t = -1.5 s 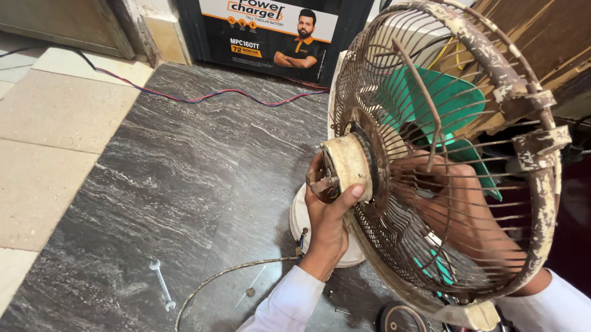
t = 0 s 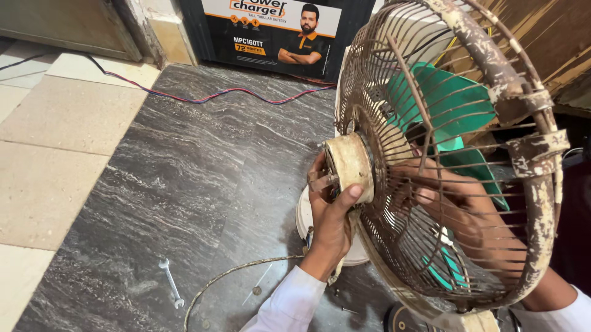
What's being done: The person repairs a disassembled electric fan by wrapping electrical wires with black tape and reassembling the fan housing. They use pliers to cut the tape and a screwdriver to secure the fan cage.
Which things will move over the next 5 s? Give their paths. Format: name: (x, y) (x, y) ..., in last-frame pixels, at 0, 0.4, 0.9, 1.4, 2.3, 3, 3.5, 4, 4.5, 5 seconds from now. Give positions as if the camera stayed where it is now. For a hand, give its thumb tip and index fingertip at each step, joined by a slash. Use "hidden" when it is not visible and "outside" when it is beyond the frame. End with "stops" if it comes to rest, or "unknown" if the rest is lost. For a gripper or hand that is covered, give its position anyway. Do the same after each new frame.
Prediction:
left hand: (357, 188)/(332, 150) (359, 191)/(333, 152) (360, 190)/(331, 155) (360, 195)/(330, 154) (371, 194)/(332, 152) (368, 195)/(330, 154) (369, 194)/(332, 153) (364, 193)/(331, 155) stops
right hand: (417, 195)/(395, 175) (418, 219)/(397, 173) (418, 228)/(397, 176) (411, 192)/(397, 173) (397, 198)/(423, 149) (400, 203)/(393, 172) (411, 205)/(408, 171) (413, 219)/(403, 206) (407, 203)/(397, 188) (416, 200)/(408, 183)

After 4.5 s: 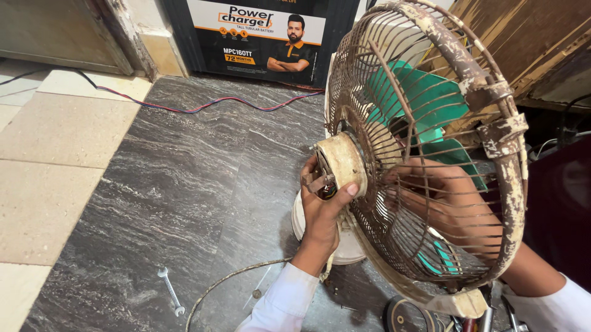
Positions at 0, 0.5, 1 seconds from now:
right hand: (396, 196)/(387, 182) (405, 192)/(396, 177) (406, 192)/(400, 177)

